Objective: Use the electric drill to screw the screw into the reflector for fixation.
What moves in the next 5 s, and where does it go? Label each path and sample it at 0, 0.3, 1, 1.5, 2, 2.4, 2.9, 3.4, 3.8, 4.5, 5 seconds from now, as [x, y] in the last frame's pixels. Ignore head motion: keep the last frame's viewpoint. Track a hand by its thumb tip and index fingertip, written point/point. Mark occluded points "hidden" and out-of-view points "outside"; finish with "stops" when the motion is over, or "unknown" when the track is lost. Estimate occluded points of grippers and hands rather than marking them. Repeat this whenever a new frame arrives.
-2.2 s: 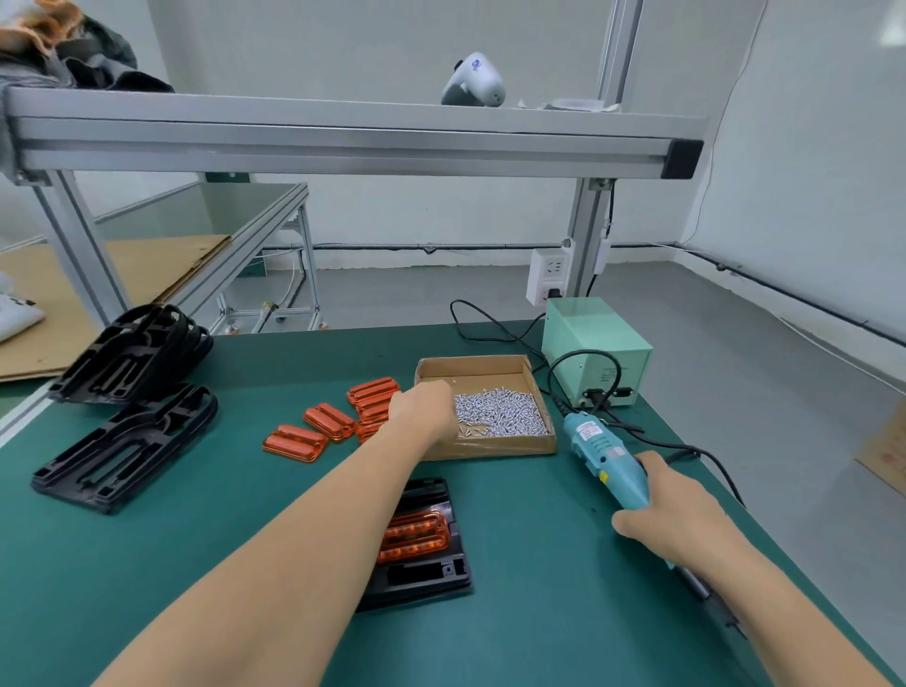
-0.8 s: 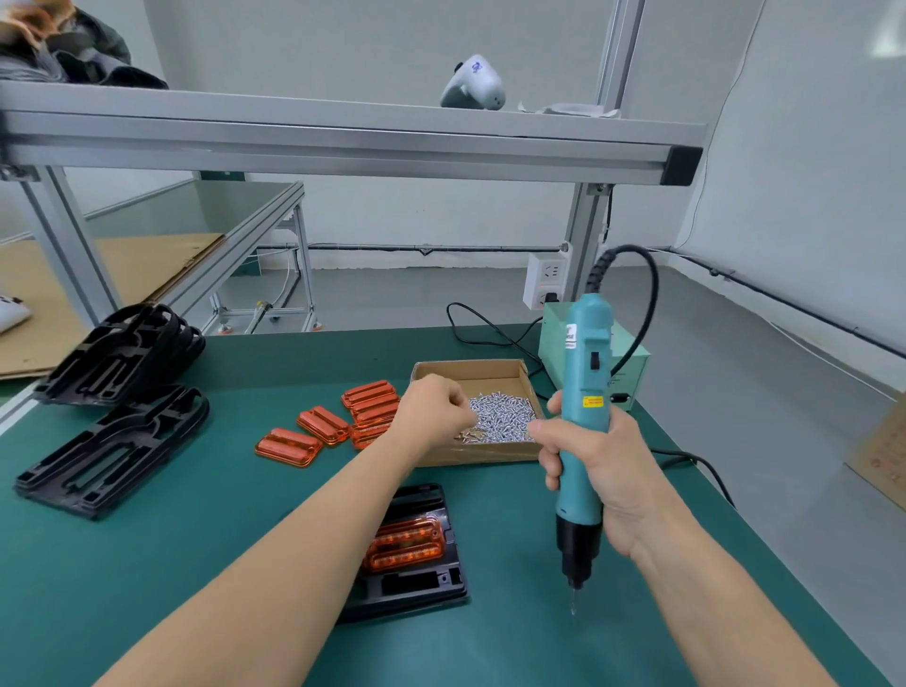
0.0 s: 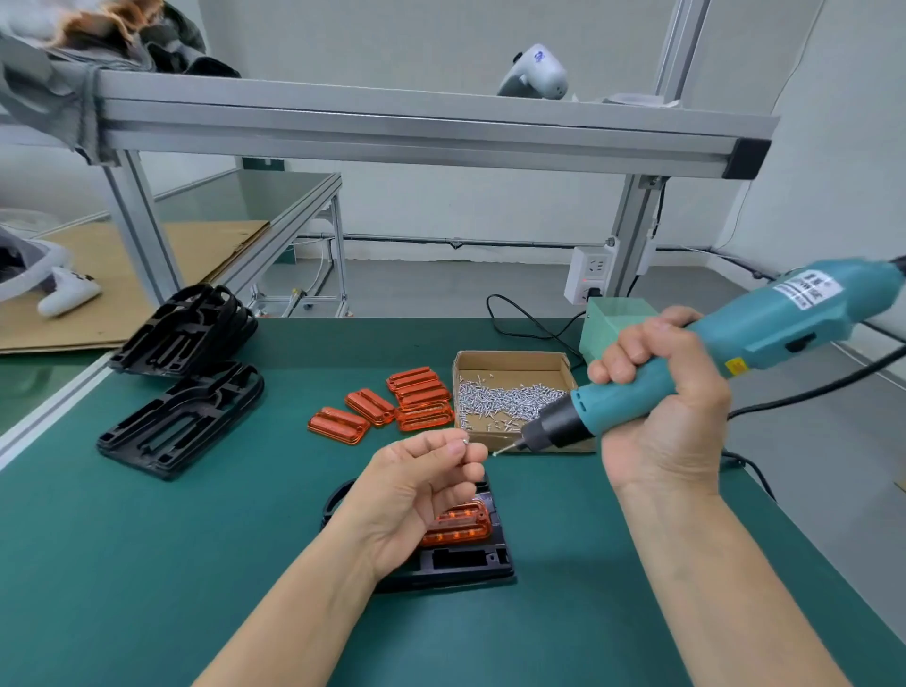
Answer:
teal electric screwdriver: [701, 360] [687, 348] [682, 355] [680, 364] [665, 374] [656, 377] [652, 370] [594, 367] [556, 370] [482, 371] [489, 366]
small silver screw: [478, 453] [470, 451] [468, 447] [473, 453] [465, 454] [457, 452] [460, 459] [477, 501] [474, 504] [469, 511] [468, 511]
left hand: [469, 450]/[474, 441] [474, 456]/[478, 456] [469, 452]/[476, 451] [470, 458]/[477, 455] [463, 461]/[468, 453] [458, 460]/[465, 452] [464, 472]/[461, 443] [467, 520]/[488, 516] [468, 524]/[481, 521] [465, 525]/[488, 519] [465, 525]/[488, 519]
right hand: [635, 331]/[666, 334] [612, 321]/[644, 323] [594, 331]/[631, 336] [607, 343]/[636, 341] [604, 348]/[630, 356] [596, 350]/[622, 358] [590, 347]/[617, 354] [534, 367]/[559, 365] [499, 381]/[518, 377] [433, 398]/[443, 385] [441, 394]/[450, 380]

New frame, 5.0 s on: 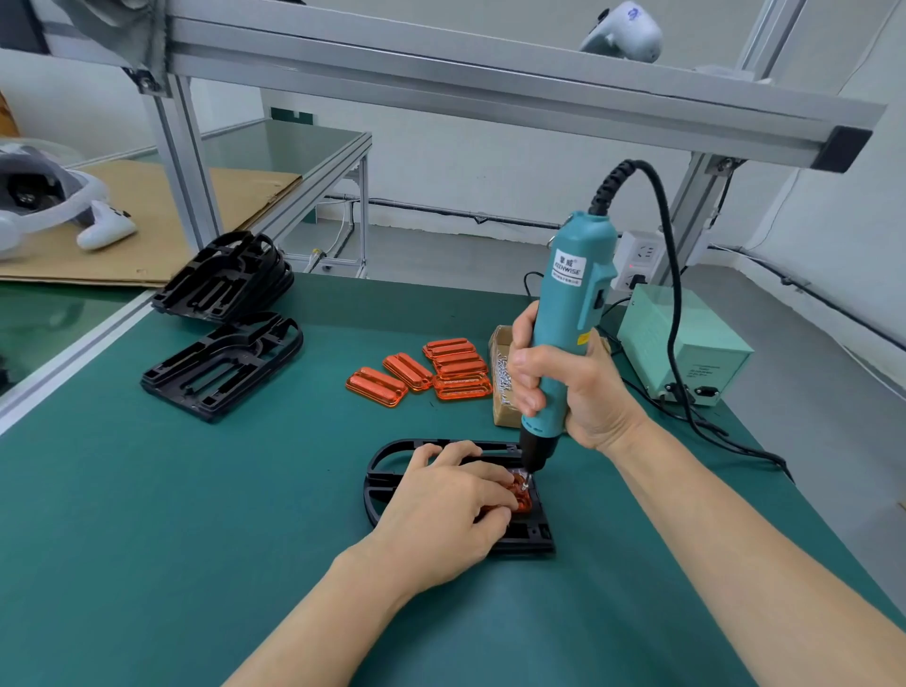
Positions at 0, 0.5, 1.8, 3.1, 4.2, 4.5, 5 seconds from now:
teal electric screwdriver: [561, 340] [588, 348] [577, 348] [784, 370] [825, 381] [809, 370] [773, 360]
small silver screw: hidden hidden hidden hidden hidden [518, 412] [518, 437]
left hand: [507, 496]/[528, 493] [513, 507]/[528, 495] [519, 508]/[528, 494] [518, 384]/[519, 378] [531, 404]/[539, 400] [516, 413]/[522, 411] [523, 454]/[523, 436]
right hand: [506, 363]/[517, 350] [534, 366]/[547, 345] [527, 363]/[541, 347] [708, 350]/[745, 349] [741, 350]/[786, 348] [732, 337]/[773, 330] [696, 332]/[739, 324]

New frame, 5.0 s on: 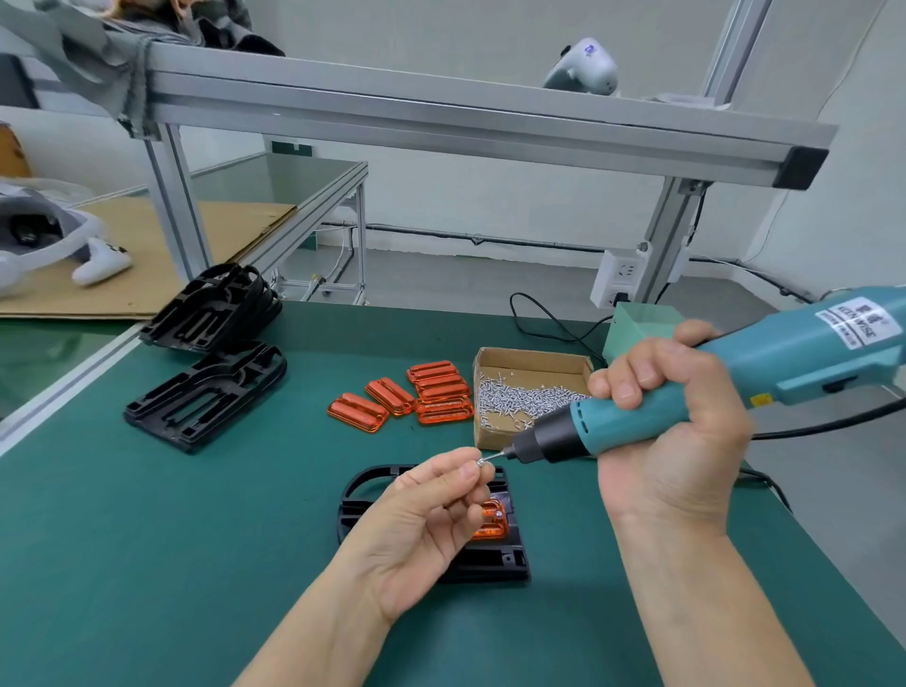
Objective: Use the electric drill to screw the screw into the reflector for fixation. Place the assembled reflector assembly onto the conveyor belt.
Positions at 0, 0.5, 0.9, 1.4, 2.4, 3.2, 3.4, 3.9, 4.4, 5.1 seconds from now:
teal electric screwdriver: [715, 380] [711, 376] [702, 372] [626, 367] [458, 367] [434, 380] [453, 378] [671, 352] [723, 496] [702, 528]
small silver screw: [481, 462] [484, 468] [492, 479] [457, 484] hidden hidden hidden hidden hidden hidden
left hand: [485, 478]/[487, 460] [484, 487]/[489, 471] [490, 494]/[493, 480] [437, 489]/[426, 439] [444, 574]/[426, 449] [444, 574]/[420, 450] stops
right hand: [643, 354]/[681, 345] [637, 353]/[669, 342] [629, 355]/[654, 341] [564, 360]/[586, 343] [432, 387]/[439, 370] [403, 408]/[414, 402] [421, 397]/[432, 376] [625, 312]/[650, 332] [670, 450]/[698, 457] [647, 467]/[695, 468]

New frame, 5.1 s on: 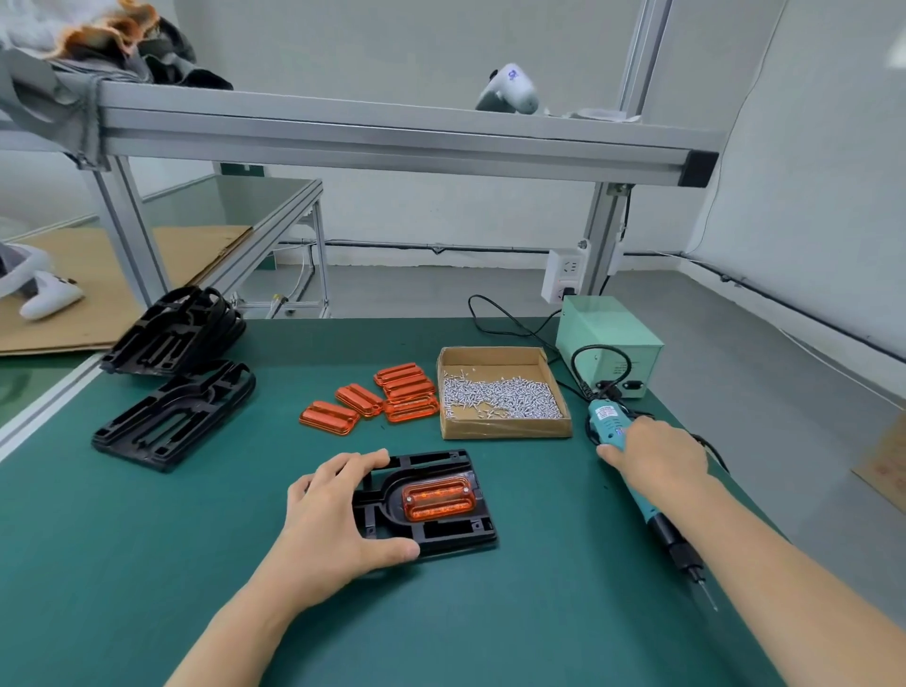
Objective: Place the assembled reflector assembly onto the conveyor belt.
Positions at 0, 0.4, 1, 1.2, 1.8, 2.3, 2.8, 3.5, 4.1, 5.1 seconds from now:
black base with orange reflector: [415, 506] [415, 506] [415, 506] [406, 498] [372, 494] [296, 476] [182, 475] outside outside outside
left hand: [419, 547]/[389, 444] [419, 544]/[389, 441] [416, 540]/[383, 437] [390, 523]/[352, 434] [359, 503]/[319, 466] [288, 486]/[220, 438] [151, 506]/[75, 455] outside outside outside
right hand: [598, 440]/[639, 436] [549, 412]/[555, 400] [438, 462]/[421, 433] [433, 460]/[424, 430] [409, 471]/[399, 434] [337, 460]/[322, 447] [220, 453]/[201, 447] outside outside outside

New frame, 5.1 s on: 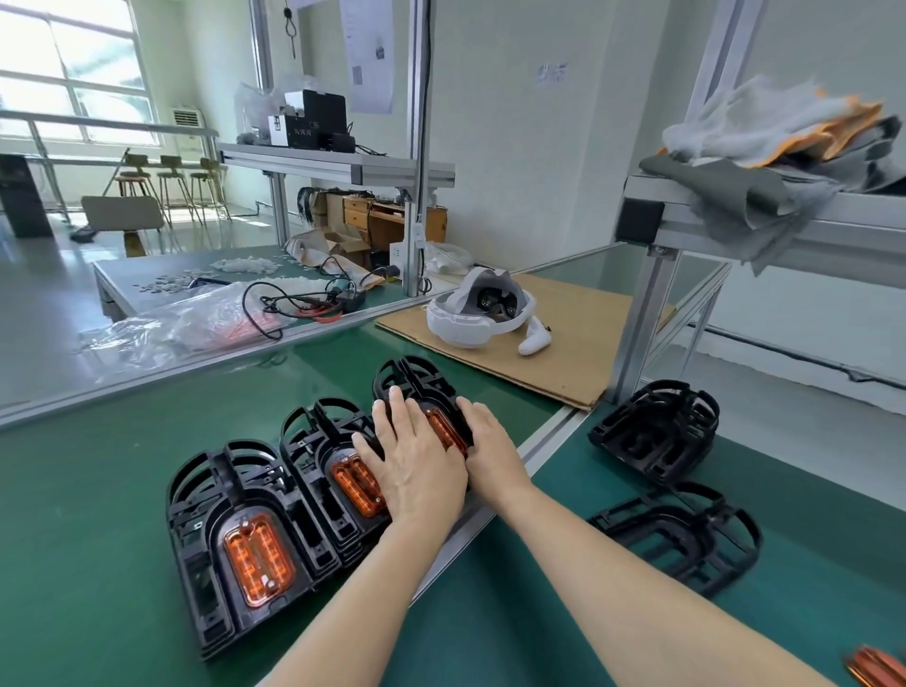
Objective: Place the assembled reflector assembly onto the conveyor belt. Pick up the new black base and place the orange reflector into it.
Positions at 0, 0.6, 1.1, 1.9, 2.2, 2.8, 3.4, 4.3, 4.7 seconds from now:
black base with orange reflector: [429, 416] [442, 438] stops
black plastic base: [677, 538] [677, 538] [677, 538] [793, 609] outside outside outside outside outside
orange reflector: [878, 670] [878, 670] [878, 670] [878, 670] [878, 670] [878, 670] outside outside outside
left hand: [445, 440]/[401, 389] [549, 471]/[534, 411] [636, 515]/[620, 468] [714, 598]/[690, 530] outside outside outside outside outside
right hand: [452, 439]/[457, 395] [605, 537]/[609, 456] [717, 596]/[742, 530] [807, 634]/[853, 580] outside outside outside outside outside

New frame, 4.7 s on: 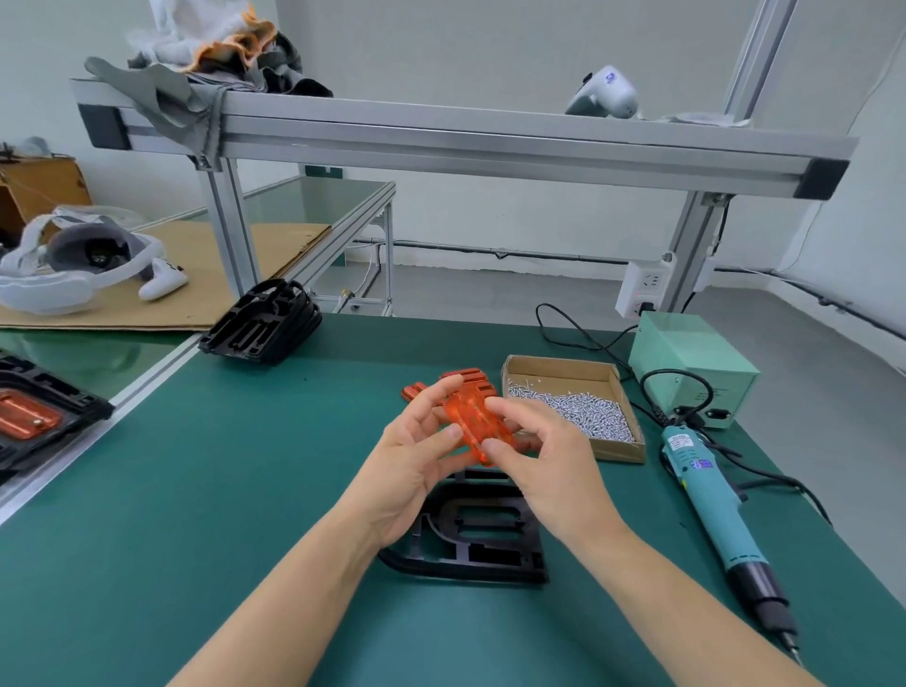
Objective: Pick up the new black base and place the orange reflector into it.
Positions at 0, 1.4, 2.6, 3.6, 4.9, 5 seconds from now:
orange reflector: [477, 424] [474, 475] [492, 516] stops
left hand: [466, 426]/[471, 379] [439, 408]/[466, 402] [479, 515]/[484, 477] [483, 522]/[489, 478] [475, 528]/[483, 491] [475, 529]/[483, 489]
right hand: [482, 440]/[476, 396] [500, 459]/[503, 468] [508, 494]/[516, 506] [512, 492]/[520, 510] stops

